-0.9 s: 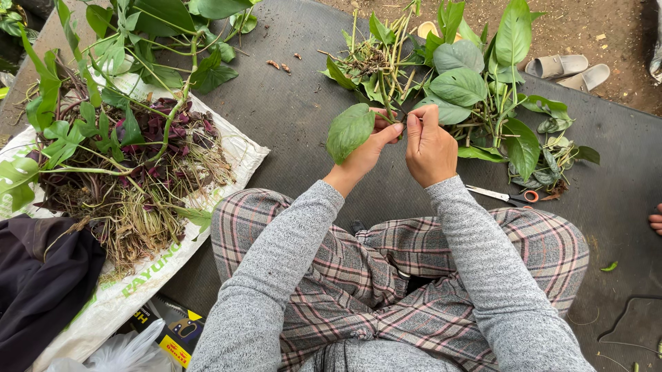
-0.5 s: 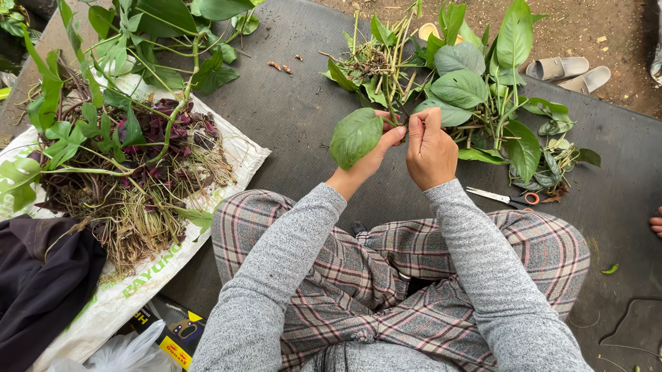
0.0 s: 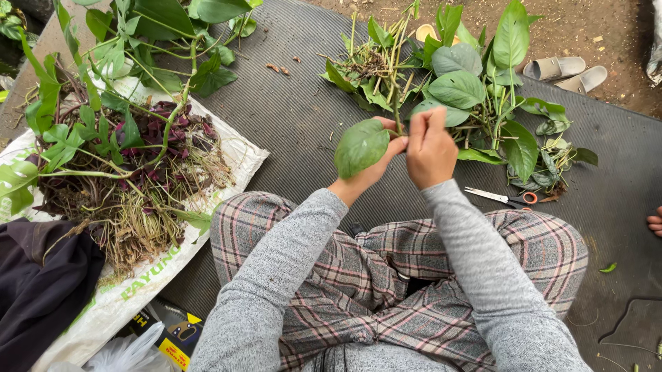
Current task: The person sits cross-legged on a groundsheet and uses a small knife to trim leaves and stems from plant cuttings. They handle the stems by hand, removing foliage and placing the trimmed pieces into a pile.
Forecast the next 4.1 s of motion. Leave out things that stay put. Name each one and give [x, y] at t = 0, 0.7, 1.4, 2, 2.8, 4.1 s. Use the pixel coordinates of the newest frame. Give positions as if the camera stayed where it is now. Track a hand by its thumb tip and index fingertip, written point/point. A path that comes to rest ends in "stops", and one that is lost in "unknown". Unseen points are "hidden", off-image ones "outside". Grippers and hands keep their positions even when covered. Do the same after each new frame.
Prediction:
pothos cutting with a single leaf: [372, 136] [332, 107] [358, 111] [368, 112] [541, 64] [494, 59]
knife with dark blade: [396, 146] [388, 173] [424, 147] [425, 148] [581, 106] [494, 145]
left hand: [405, 139]/[402, 129] [369, 105]/[365, 95] [393, 124]/[394, 112] [399, 126]/[403, 114] [391, 140]/[390, 130] [380, 165]/[373, 142]
right hand: [418, 116]/[423, 119] [395, 172]/[398, 174] [401, 133]/[403, 136] [408, 133]/[410, 135] [560, 88]/[562, 87] [485, 147]/[480, 131]

